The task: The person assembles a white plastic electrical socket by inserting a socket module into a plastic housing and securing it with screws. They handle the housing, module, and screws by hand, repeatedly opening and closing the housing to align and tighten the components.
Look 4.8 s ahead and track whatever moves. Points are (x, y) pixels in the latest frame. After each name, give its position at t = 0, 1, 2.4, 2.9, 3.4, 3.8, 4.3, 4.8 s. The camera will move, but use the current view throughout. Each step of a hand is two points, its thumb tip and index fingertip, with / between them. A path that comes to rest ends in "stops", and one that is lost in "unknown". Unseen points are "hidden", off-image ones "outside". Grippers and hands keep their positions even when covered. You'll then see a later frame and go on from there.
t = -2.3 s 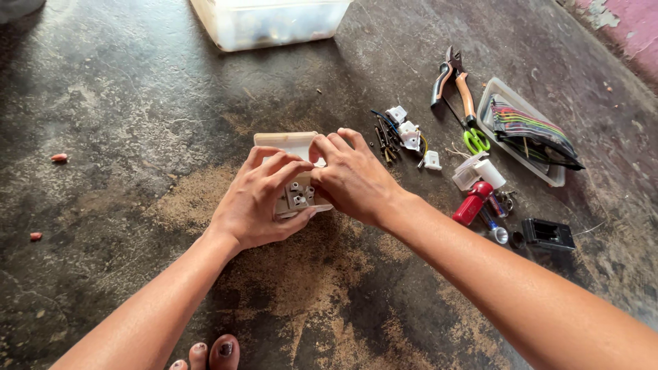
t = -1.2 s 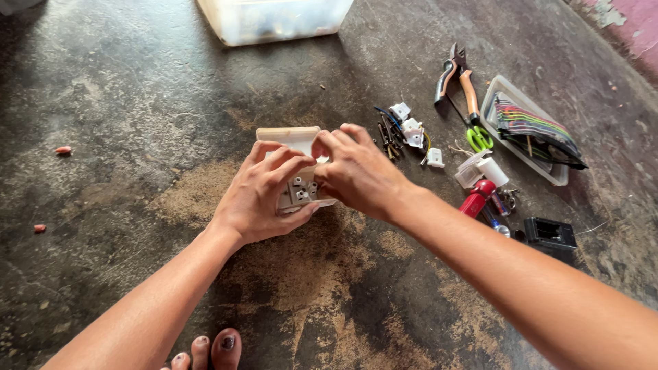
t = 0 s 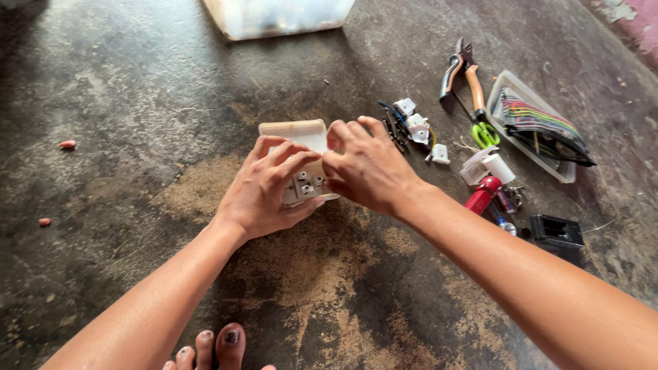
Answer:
white plastic socket housing with hinged lid: (299, 165) (297, 164) (159, 143) (165, 144) (171, 137) (221, 130) (238, 126) (236, 126)
left hand: (315, 201)/(313, 155) (315, 201)/(314, 153) (195, 182)/(176, 129) (199, 183)/(181, 129) (207, 190)/(189, 131) (235, 177)/(213, 121) (250, 175)/(229, 119) (244, 174)/(222, 111)
right hand: (329, 183)/(334, 167) (325, 180)/(329, 166) (202, 151)/(205, 146) (206, 156)/(216, 141) (209, 154)/(221, 138) (248, 154)/(253, 149) (264, 146)/(272, 142) (263, 145)/(269, 141)

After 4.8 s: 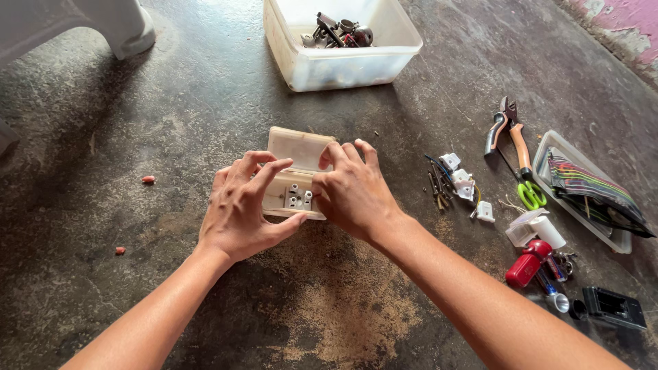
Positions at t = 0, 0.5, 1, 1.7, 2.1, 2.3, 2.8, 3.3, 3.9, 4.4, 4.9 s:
left hand: (300, 220)/(288, 162) (304, 218)/(290, 171) (304, 219)/(290, 172) (305, 218)/(294, 171) stops
right hand: (318, 194)/(324, 190) (323, 196)/(330, 188) (325, 194)/(331, 186) (323, 185)/(333, 183) (327, 186)/(337, 179) (324, 185)/(331, 181) (324, 190)/(328, 185) (322, 189)/(327, 186) (327, 186)/(339, 186) (328, 187)/(337, 182) (330, 188)/(341, 184)

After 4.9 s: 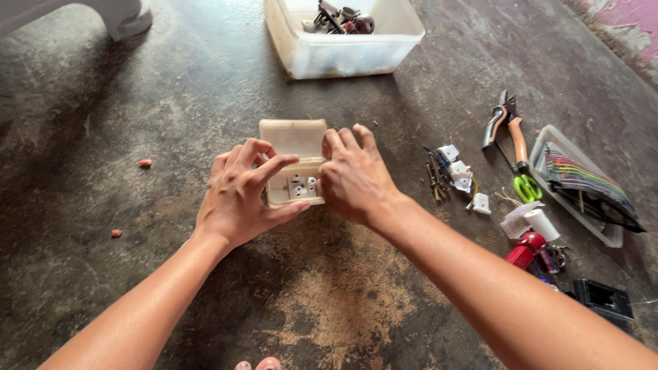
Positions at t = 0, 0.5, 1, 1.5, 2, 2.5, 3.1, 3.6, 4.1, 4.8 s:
right hand: (325, 178)/(337, 174) (321, 187)/(335, 181) (316, 181)/(330, 177) (320, 180)/(328, 178) (319, 184)/(324, 180) (320, 186)/(329, 179) (315, 185)/(318, 180) (320, 182)/(331, 175) (323, 182)/(333, 182) (322, 186)/(327, 181)

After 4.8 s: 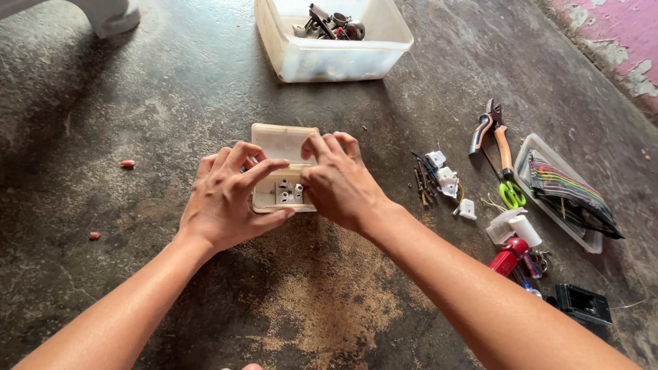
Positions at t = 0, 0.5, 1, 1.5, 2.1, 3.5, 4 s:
right hand: (311, 190)/(316, 185) (309, 189)/(314, 183) (311, 190)/(320, 183) (311, 187)/(319, 180) (302, 185)/(297, 167) (303, 186)/(292, 139) (303, 181)/(303, 166)

